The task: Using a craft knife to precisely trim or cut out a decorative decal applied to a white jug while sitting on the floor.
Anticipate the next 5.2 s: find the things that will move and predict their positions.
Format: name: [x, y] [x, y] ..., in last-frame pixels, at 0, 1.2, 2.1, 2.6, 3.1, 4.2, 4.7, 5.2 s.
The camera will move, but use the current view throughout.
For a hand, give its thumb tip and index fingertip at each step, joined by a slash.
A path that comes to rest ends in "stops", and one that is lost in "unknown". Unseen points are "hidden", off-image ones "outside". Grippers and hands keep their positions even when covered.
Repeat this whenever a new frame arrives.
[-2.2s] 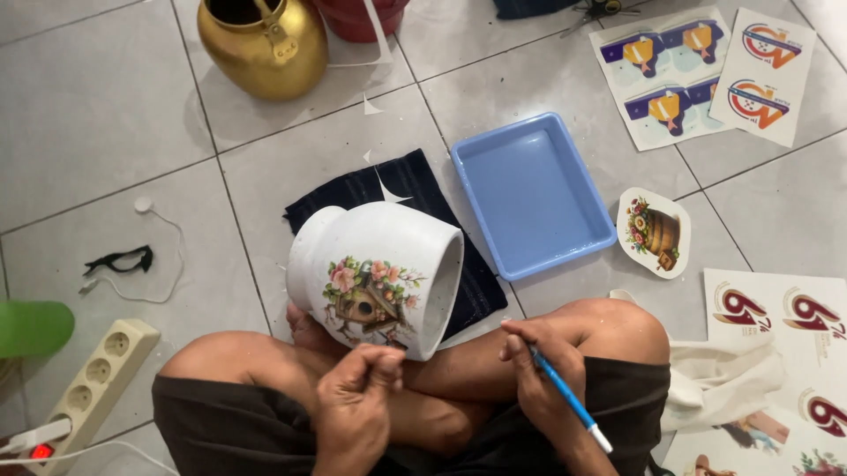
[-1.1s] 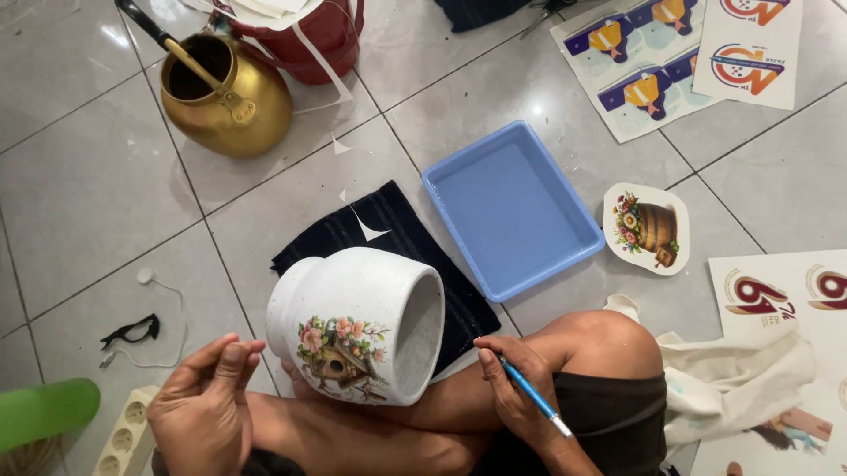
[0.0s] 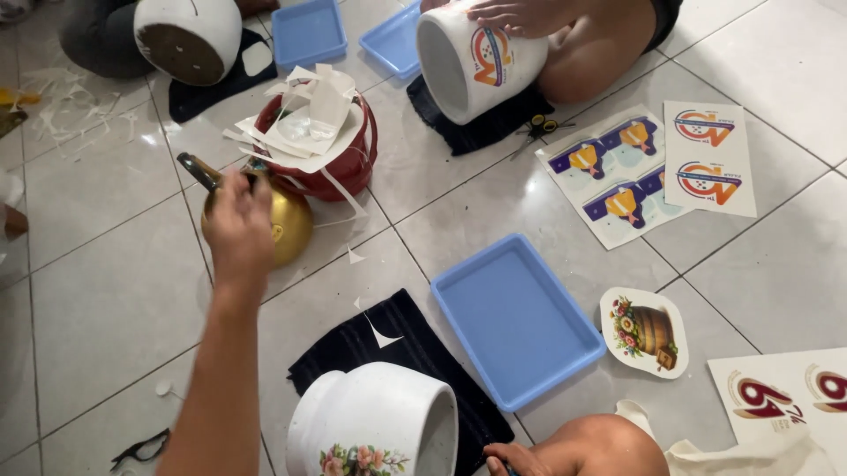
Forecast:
white jug with birdhouse decal: [373, 426] [373, 426] [394, 417] [404, 422] [405, 422] [406, 431] stops
blue craft knife: [510, 469] outside outside [486, 446] [469, 450] [433, 451] [460, 449] [434, 418]
left hand: [258, 166]/[203, 139] [255, 451]/[247, 413] [313, 346]/[318, 317] [328, 335]/[329, 322] [328, 332]/[327, 323] [336, 337]/[328, 323] stops
right hand: [494, 467]/[487, 458] [489, 474]/outside [452, 439]/[451, 432] [446, 414]/[454, 407] [435, 421]/[443, 417] [415, 427]/[422, 427] [447, 433]/[445, 422] [410, 413]/[413, 413]

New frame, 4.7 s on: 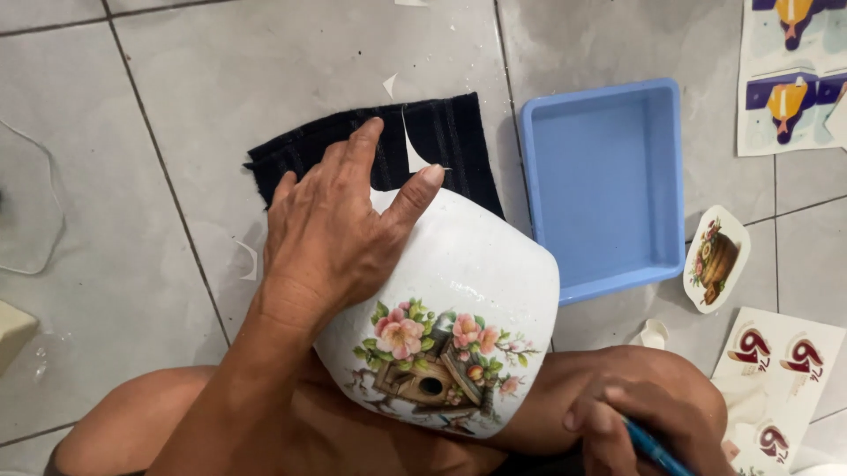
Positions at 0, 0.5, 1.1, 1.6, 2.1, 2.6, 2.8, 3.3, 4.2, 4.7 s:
blue craft knife: [648, 446] [646, 405] [640, 398] [638, 393] [665, 387] [650, 394] [649, 394] [660, 399] [666, 273] [665, 266]
left hand: [431, 168]/[373, 118] [437, 175]/[380, 125] [437, 176]/[379, 128] [437, 176]/[379, 128] [438, 178]/[382, 132] stops
right hand: [606, 398]/[608, 384] [574, 366]/[566, 360] [569, 361]/[559, 358] [562, 362]/[555, 361] [572, 361]/[563, 355] [566, 356]/[561, 357] [567, 357]/[561, 357] [573, 360]/[567, 369] [550, 338]/[563, 342] [549, 340]/[552, 344]

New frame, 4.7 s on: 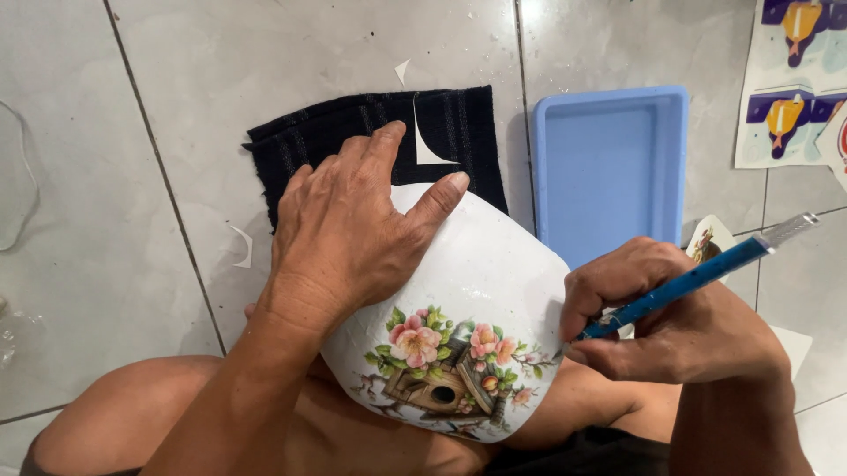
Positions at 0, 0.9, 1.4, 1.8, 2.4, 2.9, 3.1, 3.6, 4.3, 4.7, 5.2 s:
blue craft knife: [688, 282] [684, 274] [650, 247] [683, 270] [681, 347] [680, 345] [681, 344] [694, 348] [679, 301] [682, 303] [665, 273]
right hand: [564, 350]/[565, 354] [558, 357]/[585, 350] [561, 349]/[565, 340] [574, 348]/[587, 341] [566, 344]/[580, 351] [562, 338]/[582, 353] [562, 338]/[580, 351] [588, 341]/[596, 344] [554, 345]/[573, 341] [553, 349]/[567, 340] [553, 346]/[550, 335]

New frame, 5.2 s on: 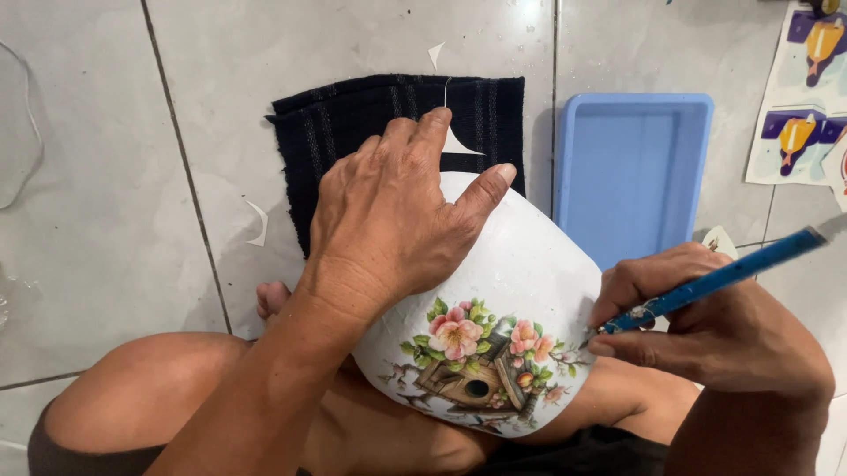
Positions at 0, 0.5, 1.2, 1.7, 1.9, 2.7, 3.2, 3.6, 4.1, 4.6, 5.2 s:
blue craft knife: [715, 280] [770, 290] [759, 377] [768, 391] [754, 390] [735, 408] [718, 408] [708, 412] [706, 418] [710, 422] [704, 416]
right hand: [592, 346]/[585, 335] [657, 293]/[664, 297] [604, 336]/[616, 345] [629, 346]/[633, 349] [617, 347]/[622, 346] [613, 363]/[616, 362] [612, 365]/[618, 361] [617, 369]/[618, 364] [608, 370]/[608, 362] [604, 367]/[604, 366] [601, 366]/[603, 359]

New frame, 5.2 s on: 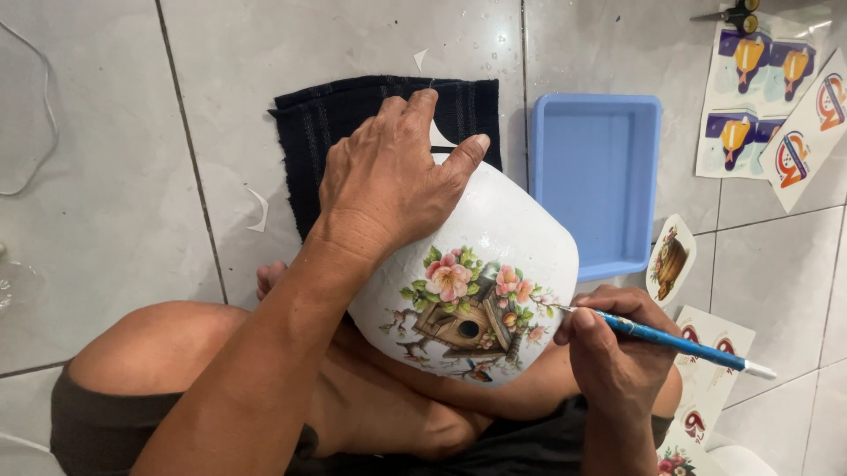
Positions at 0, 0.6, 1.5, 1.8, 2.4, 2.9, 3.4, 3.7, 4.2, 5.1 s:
white jug with birdhouse decal: [461, 268] [461, 268] [463, 269] [463, 270] [463, 271] [457, 269] [455, 291] [455, 291] [455, 291] [449, 282]
blue craft knife: [667, 341] [663, 338] [672, 336] [662, 334] [660, 337] [657, 351] [649, 392] [632, 394] outside [628, 407]
left hand: [478, 135]/[430, 108] [477, 134]/[431, 109] [479, 135]/[432, 110] [479, 134]/[431, 104] [480, 135]/[432, 103] [479, 131]/[433, 92] [422, 228]/[408, 143] [445, 450]/[435, 424] outside [557, 275]/[530, 286]
right hand: [580, 309]/[581, 306] [580, 310]/[579, 310] [593, 311]/[589, 311] [587, 312]/[582, 312] [583, 321]/[578, 320] [585, 333]/[579, 331] [601, 358]/[577, 354] [600, 368]/[572, 381] [611, 473]/[583, 463] [594, 384]/[576, 385]

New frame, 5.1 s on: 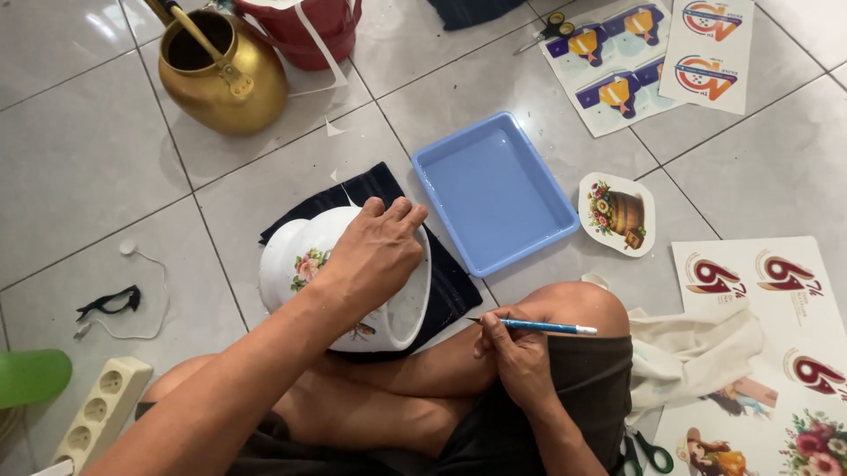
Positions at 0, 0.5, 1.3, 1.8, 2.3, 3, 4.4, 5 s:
blue craft knife: [532, 325] [530, 325] [526, 324] [527, 324] [524, 324] [496, 391] [492, 373] [488, 321]
left hand: [398, 245]/[394, 261] [406, 241]/[408, 258] [420, 246]/[414, 240] [427, 211]/[420, 235] [313, 330]/[321, 344] [360, 394]/[376, 386] [287, 390]/[302, 420] [211, 324]/[208, 319]
right hand: [487, 315]/[480, 323] [484, 316]/[478, 327] [477, 316]/[474, 326] [477, 316]/[472, 323] [475, 316]/[472, 321] [452, 347]/[439, 333] [451, 337]/[442, 325] [458, 292]/[450, 281]

